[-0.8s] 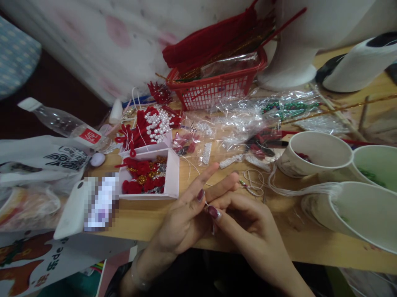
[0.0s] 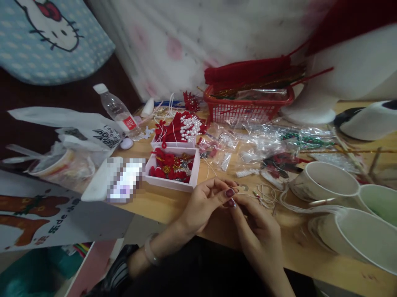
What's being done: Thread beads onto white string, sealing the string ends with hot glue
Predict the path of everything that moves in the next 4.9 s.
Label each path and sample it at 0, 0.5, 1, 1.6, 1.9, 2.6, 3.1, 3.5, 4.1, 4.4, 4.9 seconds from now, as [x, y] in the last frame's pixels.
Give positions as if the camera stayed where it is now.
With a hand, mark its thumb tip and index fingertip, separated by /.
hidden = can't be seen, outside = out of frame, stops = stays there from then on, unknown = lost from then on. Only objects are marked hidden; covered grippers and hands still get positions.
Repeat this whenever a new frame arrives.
white beading string: [232, 200] [234, 199] [232, 199] [230, 201] [232, 203] [234, 204] [236, 196] [222, 184] [241, 200] [234, 203] [236, 204]
left hand: [237, 189]/[229, 196] [239, 195]/[235, 194] [238, 195]/[231, 192] [233, 192]/[232, 193] [231, 194]/[232, 198] [232, 196]/[237, 201] [187, 166]/[197, 166] unknown
right hand: [230, 204]/[222, 196] [231, 202]/[225, 199] [232, 202]/[224, 194] [235, 204]/[224, 201] [234, 202]/[225, 202] [237, 199]/[229, 200] [254, 200]/[250, 202] [252, 203]/[251, 207] [252, 201]/[238, 206] [256, 204]/[237, 208] [253, 217]/[236, 217]

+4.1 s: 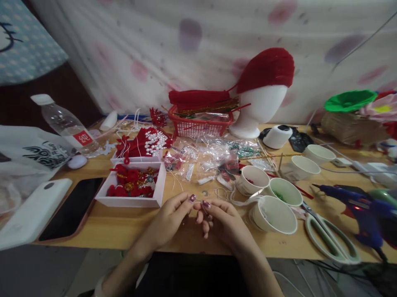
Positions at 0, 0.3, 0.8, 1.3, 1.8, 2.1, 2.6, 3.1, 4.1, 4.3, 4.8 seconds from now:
white beading string: [198, 204] [193, 208] [195, 208] [196, 209] [197, 209] [197, 210] [197, 211] [198, 213] [199, 211] [200, 213] [192, 217]
left hand: [195, 197]/[193, 213] [194, 196]/[186, 211] [195, 194]/[185, 212] [196, 196]/[185, 215] [196, 196]/[185, 214] [196, 197]/[186, 216] [195, 199]/[186, 218] [195, 200]/[189, 220] [188, 195]/[185, 211] [181, 190]/[178, 203] [175, 191]/[192, 194]
right hand: [205, 202]/[196, 209] [210, 205]/[196, 211] [207, 216]/[194, 220] [205, 216]/[195, 223] [207, 216]/[195, 222] [207, 216]/[195, 221] [206, 217]/[196, 223] [207, 215]/[196, 222] [208, 211]/[205, 220] [214, 215]/[211, 201] [211, 219]/[202, 210]

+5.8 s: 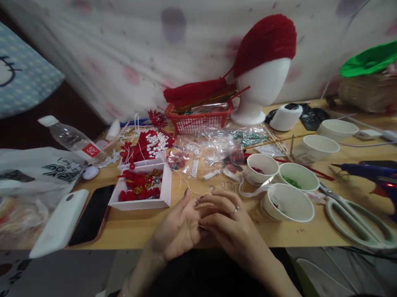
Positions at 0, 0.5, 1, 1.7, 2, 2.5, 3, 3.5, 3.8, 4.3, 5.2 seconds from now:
white beading string: [200, 210] [204, 214] [207, 207] [211, 206] [213, 206] [211, 205] [210, 204] [208, 196] [209, 197] stops
small red bead: hidden hidden hidden hidden hidden hidden [207, 183] [208, 191] [209, 193] [211, 191] hidden
left hand: [192, 189]/[215, 197] [198, 189]/[217, 201] [193, 198]/[197, 194] [202, 163]/[200, 162] [201, 162]/[199, 160] [193, 148]/[189, 147] [209, 172]/[208, 178] [209, 186]/[214, 188] [210, 189]/[213, 189] [212, 186]/[216, 190] [212, 199]/[212, 198]
right hand: [207, 220]/[201, 224] [210, 226]/[201, 223] [216, 207]/[213, 212] [218, 207]/[213, 213] [219, 209]/[212, 215] [216, 209]/[211, 216] [220, 208]/[215, 212] [212, 202]/[208, 204] stops

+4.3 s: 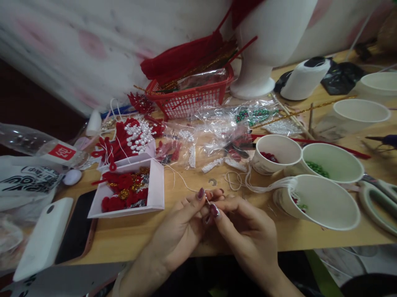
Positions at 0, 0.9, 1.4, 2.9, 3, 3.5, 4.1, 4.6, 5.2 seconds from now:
white beading string: [208, 203] [210, 205] [211, 208] [209, 202] [208, 202] [208, 203] [207, 204] [180, 206] [195, 204]
small red bead: [208, 196] hidden hidden [206, 209] [205, 209] [204, 211] hidden hidden hidden
left hand: [210, 190]/[215, 192] [210, 209]/[211, 207] [214, 216]/[210, 213] [201, 202]/[203, 206] [200, 199]/[202, 204] [200, 200]/[204, 204] [203, 200]/[206, 208] [147, 189]/[148, 191] [137, 202]/[141, 204]
right hand: [214, 210]/[208, 215] [211, 213]/[207, 216] [212, 214]/[205, 220] [210, 212]/[202, 210] [209, 211]/[202, 210] [208, 212]/[200, 208] [208, 213]/[203, 208] [205, 214]/[202, 217] [223, 211]/[218, 199]

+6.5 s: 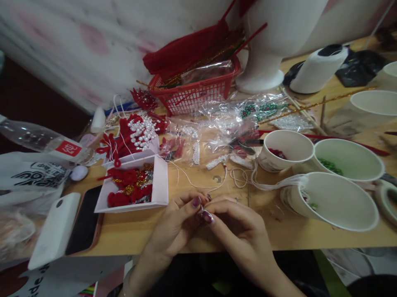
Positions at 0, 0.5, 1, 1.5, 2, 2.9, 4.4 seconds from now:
white beading string: [210, 194] [210, 193] [211, 193] [210, 194] [208, 194] [211, 190] [205, 205]
left hand: [204, 200]/[203, 201] [202, 203]/[201, 205] [202, 203]/[202, 205] [201, 204]/[201, 204] [202, 204]/[201, 206] [205, 203]/[207, 203] [203, 212]/[204, 210]

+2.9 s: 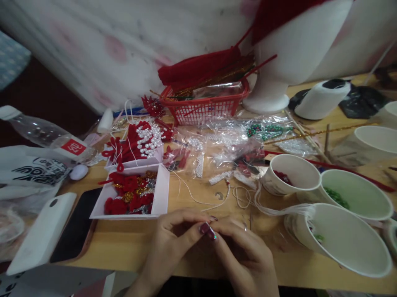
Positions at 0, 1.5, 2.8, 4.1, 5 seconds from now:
white beading string: [214, 209] [207, 225] [203, 232] [203, 221] [199, 214]
left hand: [207, 223]/[209, 222] [205, 232]/[206, 230] [197, 240]/[198, 229] [192, 236]/[197, 239] [194, 243]/[199, 243]
right hand: [209, 235]/[200, 230] [205, 242]/[193, 233] [200, 245]/[189, 241] [204, 246]/[190, 248] [206, 250]/[188, 250]

